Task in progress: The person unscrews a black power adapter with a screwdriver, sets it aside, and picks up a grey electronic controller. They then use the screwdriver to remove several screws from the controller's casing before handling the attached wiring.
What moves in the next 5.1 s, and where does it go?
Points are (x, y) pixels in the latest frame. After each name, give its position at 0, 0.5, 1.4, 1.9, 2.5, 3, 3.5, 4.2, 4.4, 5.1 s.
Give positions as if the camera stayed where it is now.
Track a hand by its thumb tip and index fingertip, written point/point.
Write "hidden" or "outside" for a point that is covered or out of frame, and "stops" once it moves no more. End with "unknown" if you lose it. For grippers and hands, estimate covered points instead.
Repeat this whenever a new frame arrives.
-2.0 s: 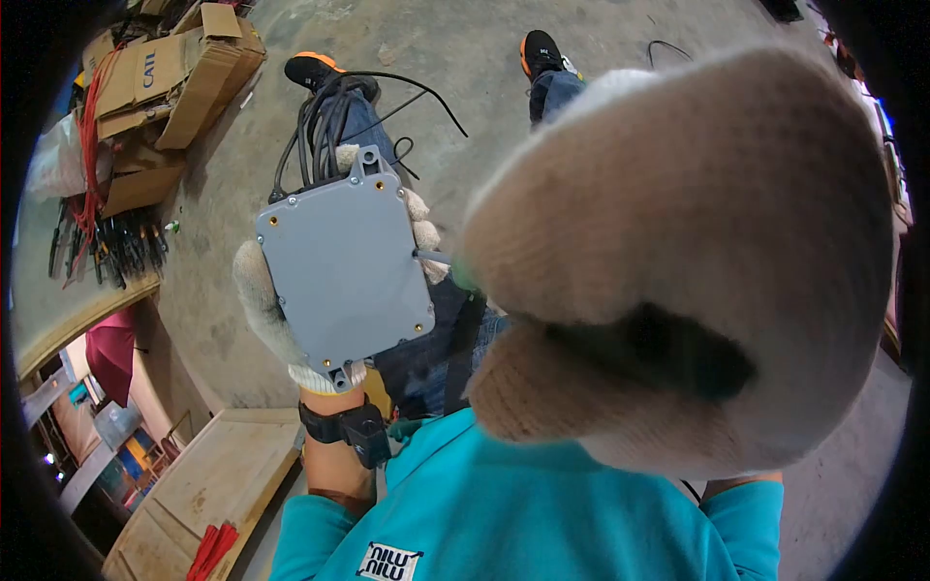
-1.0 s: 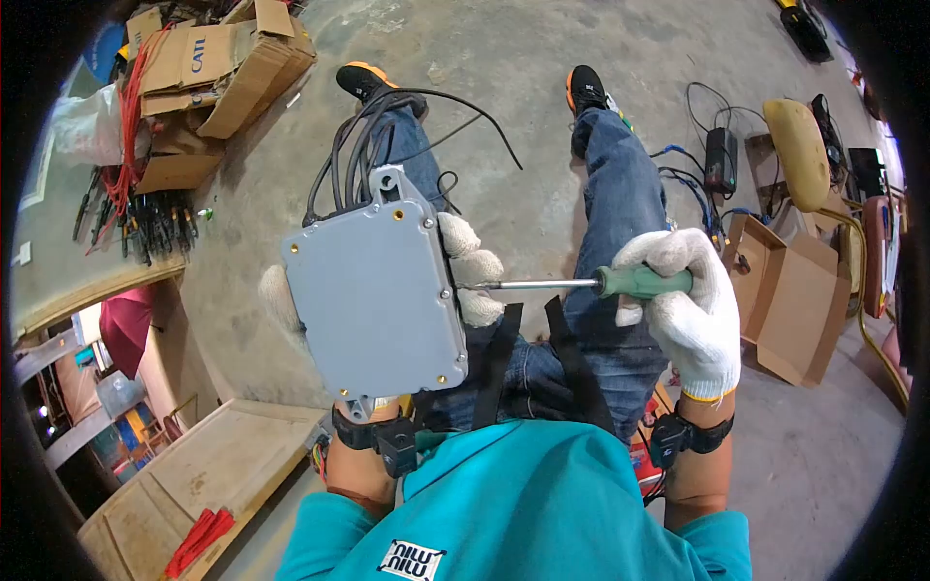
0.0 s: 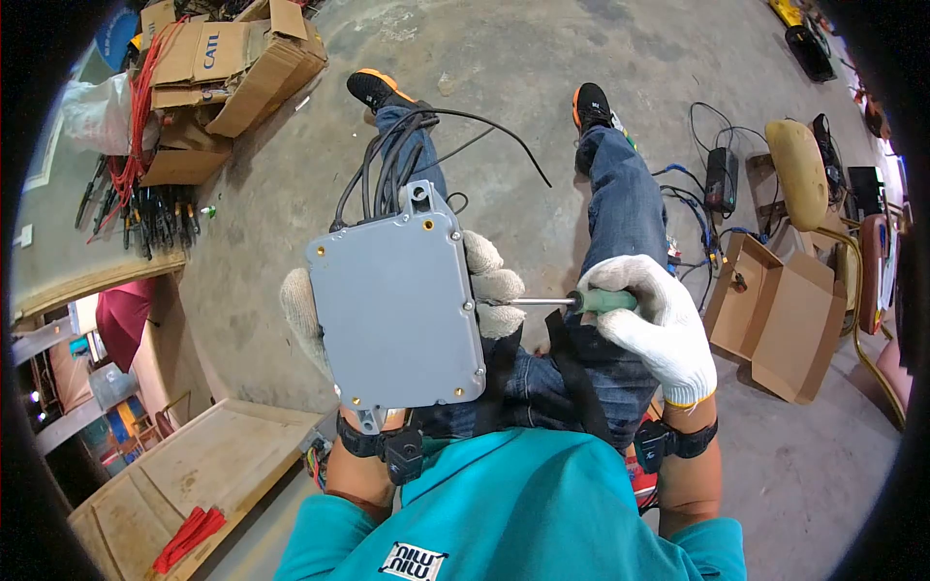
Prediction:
grey electronic controller with black cables: (395, 309) (397, 309) (438, 331) (458, 340) (457, 329) (446, 289) (507, 240) (513, 198) (504, 195) (447, 287)
green-handled screwdriver: (584, 301) (577, 304) hidden hidden hidden (568, 309) (645, 273) (640, 260) stops
black and red screwdriver: hidden hidden hidden hidden hidden (668, 260) (668, 260) (664, 266) (662, 262) (618, 305)
left hand: (261, 276)/(460, 233) (281, 271)/(435, 207) (310, 263)/(507, 247) (325, 279)/(518, 264) (322, 276)/(519, 255) (365, 261)/(490, 195) (452, 183)/(524, 185) (477, 142)/(513, 170) (463, 140)/(506, 168) (299, 255)/(499, 206)
right hand: (602, 323)/(598, 283) (599, 316)/(583, 286) (567, 292)/(539, 285) (561, 290)/(531, 284) (555, 308)/(530, 294) (583, 336)/(575, 305) (642, 262)/(645, 272) (655, 255)/(650, 267) (661, 252)/(659, 257) (633, 344)/(625, 291)

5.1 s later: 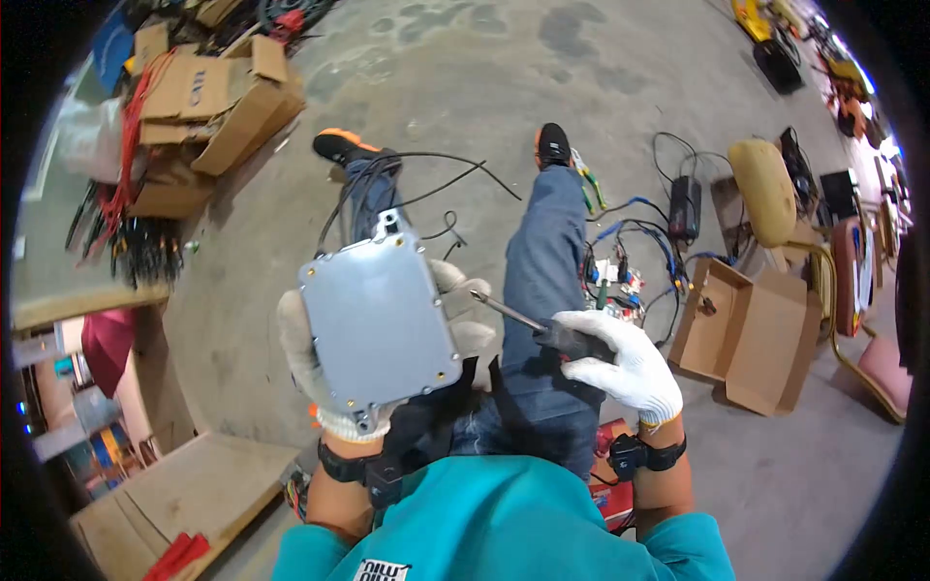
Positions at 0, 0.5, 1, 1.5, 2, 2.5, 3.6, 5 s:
grey electronic controller with black cables: (379, 321) (326, 365) (334, 362) (327, 366) (332, 370) (334, 386) (310, 378) (322, 366)
black and red screwdriver: (555, 336) (529, 351) (526, 347) (525, 349) (561, 337) (496, 360) (436, 391) (490, 337)
left hand: (265, 294)/(421, 254) (222, 332)/(369, 291) (226, 338)/(386, 295) (219, 346)/(375, 303) (239, 358)/(344, 290) (266, 376)/(334, 309) (297, 403)/(298, 329) (254, 370)/(324, 309)
right hand: (569, 371)/(562, 322) (559, 363)/(543, 330) (553, 358)/(532, 335) (547, 372)/(532, 334) (581, 371)/(561, 338) (510, 414)/(504, 352) (449, 432)/(436, 376) (485, 362)/(488, 306)

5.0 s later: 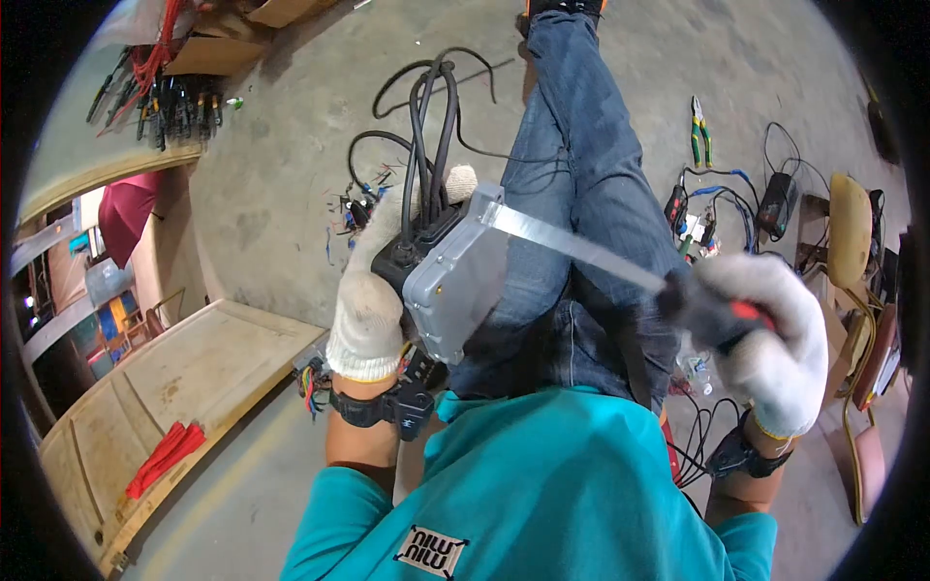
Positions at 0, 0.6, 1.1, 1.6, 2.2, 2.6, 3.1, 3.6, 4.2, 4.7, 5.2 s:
grey electronic controller with black cables: (452, 279) (467, 272) (485, 255) (491, 257) (506, 258) (508, 261) (493, 246) (492, 242) (495, 235) (496, 225) (494, 223)
black and red screwdriver: (680, 296) (645, 252) (614, 261) (613, 260) (607, 257) (605, 257) (608, 255) (609, 252) (610, 251) (614, 244) (612, 240)
left hand: (347, 283)/(448, 189) (313, 205)/(485, 148) (341, 177)/(496, 144) (344, 175)/(519, 162) (352, 179)/(515, 155) (359, 177)/(513, 155) (361, 171)/(524, 165) (363, 166)/(528, 159) (372, 167)/(535, 162) (386, 165)/(530, 168) (396, 165)/(513, 165)
right hand: (735, 356)/(709, 267) (590, 291)/(582, 282) (573, 291)/(549, 279) (573, 290)/(550, 277) (568, 286)/(546, 269) (566, 283)/(548, 266) (568, 288)/(559, 280) (567, 284)/(558, 280) (573, 277)/(567, 281) (587, 258)/(561, 272) (580, 258)/(554, 261)

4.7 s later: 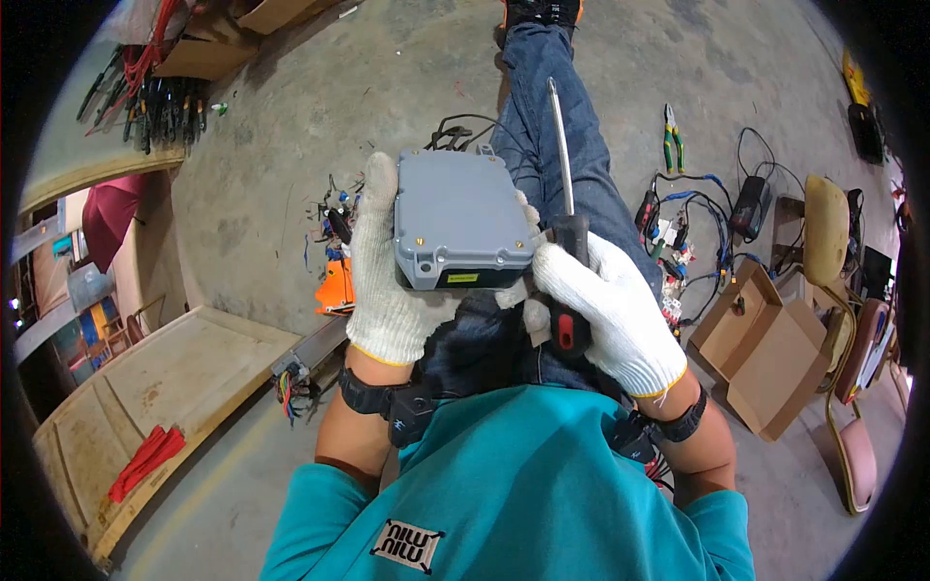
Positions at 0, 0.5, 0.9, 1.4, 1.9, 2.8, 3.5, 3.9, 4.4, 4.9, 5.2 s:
grey electronic controller with black cables: (461, 221) (459, 219) (457, 217) (458, 215) (436, 224) (518, 255) (520, 299) (485, 306) (455, 303) (433, 294) (426, 291)
black and red screwdriver: (571, 235) (569, 231) (567, 231) (563, 240) (551, 256) (628, 188) (645, 170) (694, 158) (746, 162) (770, 181) (774, 189)
left hand: (360, 165)/(494, 168) (369, 166)/(477, 166) (369, 169)/(481, 168) (375, 168)/(474, 163) (344, 169)/(468, 161) (534, 323)/(524, 196) (525, 349)/(540, 243) (502, 359)/(518, 253) (466, 357)/(481, 261) (450, 349)/(454, 258) (443, 346)/(442, 254)
right hand: (544, 247)/(522, 264) (537, 247)/(515, 254) (534, 247)/(512, 247) (515, 276)/(527, 270) (506, 292)/(532, 264) (588, 198)/(573, 187) (607, 188)/(602, 160) (668, 167)/(654, 141) (724, 158)/(704, 144) (736, 176)/(735, 144) (740, 179)/(742, 146)

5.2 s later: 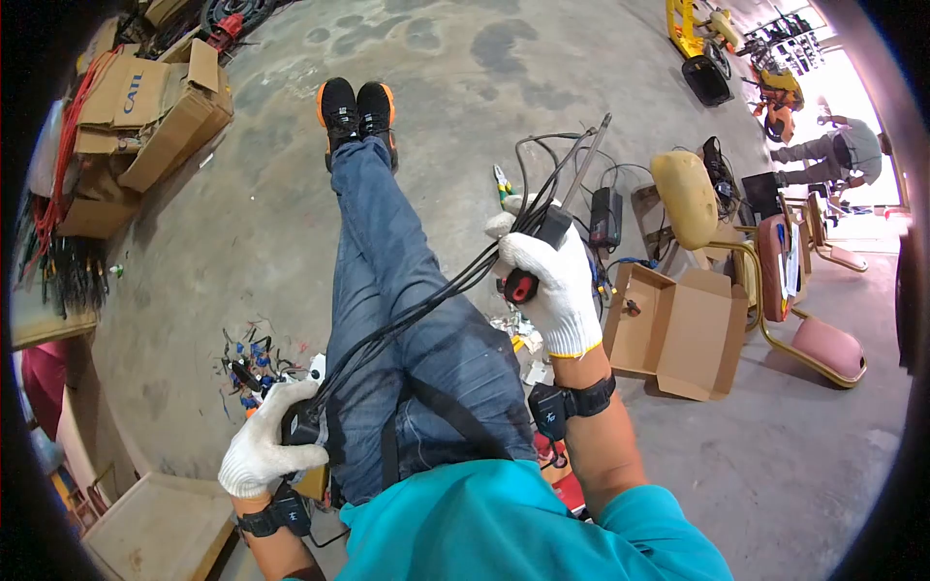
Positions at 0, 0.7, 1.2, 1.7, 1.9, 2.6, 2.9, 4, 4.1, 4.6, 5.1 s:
grey electronic controller with black cables: (304, 426) (305, 419) (291, 420) (287, 423) (287, 425) (288, 432) (286, 433) (284, 415) (286, 415) (282, 414) (275, 414)
black and red screwdriver: (554, 225) (556, 236) (574, 232) (570, 229) (564, 231) (553, 236) (540, 238) (517, 249) (518, 249) (517, 249) (513, 255)
left hand: (329, 464)/(308, 392) (323, 456)/(308, 393) (315, 458)/(296, 380) (317, 462)/(287, 374) (318, 463)/(289, 375) (322, 479)/(289, 387) (320, 479)/(286, 390) (262, 446)/(273, 353) (260, 443)/(273, 355) (221, 420)/(282, 353) (202, 401)/(270, 341)
right hand: (510, 239)/(514, 203) (507, 240)/(514, 214) (534, 224)/(538, 199) (553, 213)/(548, 203) (549, 213)/(543, 204) (541, 220)/(529, 206) (523, 223)/(512, 216) (501, 234)/(490, 233) (501, 235)/(490, 233) (500, 240)/(488, 236) (495, 244)/(484, 243)

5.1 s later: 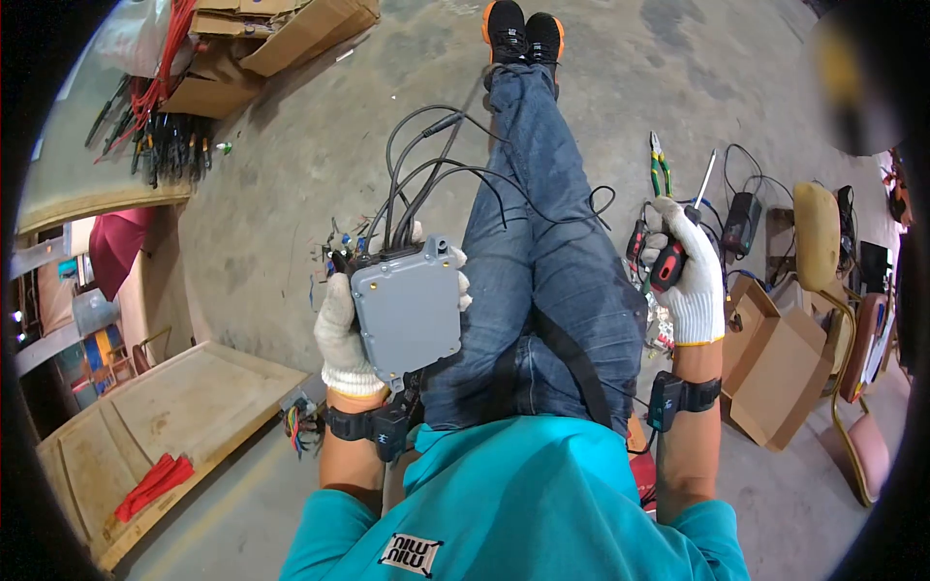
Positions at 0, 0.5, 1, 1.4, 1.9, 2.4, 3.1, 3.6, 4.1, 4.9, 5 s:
grey electronic controller with black cables: (407, 312) (406, 308) (411, 317) (455, 346) (476, 344) (478, 343) (482, 355) (499, 390) (486, 402) (494, 386) (491, 389)
black and red screwdriver: (686, 225) (682, 225) (660, 233) (613, 192) (608, 225) (615, 216) (601, 236) (572, 219) (536, 228) (538, 204) (544, 203)
left hand: (321, 278)/(422, 230) (320, 263)/(423, 222) (328, 266)/(438, 230) (381, 280)/(500, 279) (423, 272)/(512, 284) (428, 276)/(515, 285) (453, 311)/(517, 288) (495, 352)/(534, 332) (487, 379)/(518, 338) (496, 366)/(519, 347) (490, 364)/(510, 353)
right hand: (674, 207)/(660, 202) (669, 211)/(654, 205) (642, 226)/(630, 221) (579, 192)/(551, 164) (543, 252)/(522, 210) (563, 232)/(547, 197) (573, 221)/(554, 221) (572, 192)/(549, 216) (533, 207)/(516, 231) (528, 178)/(516, 205) (536, 172)/(514, 195)

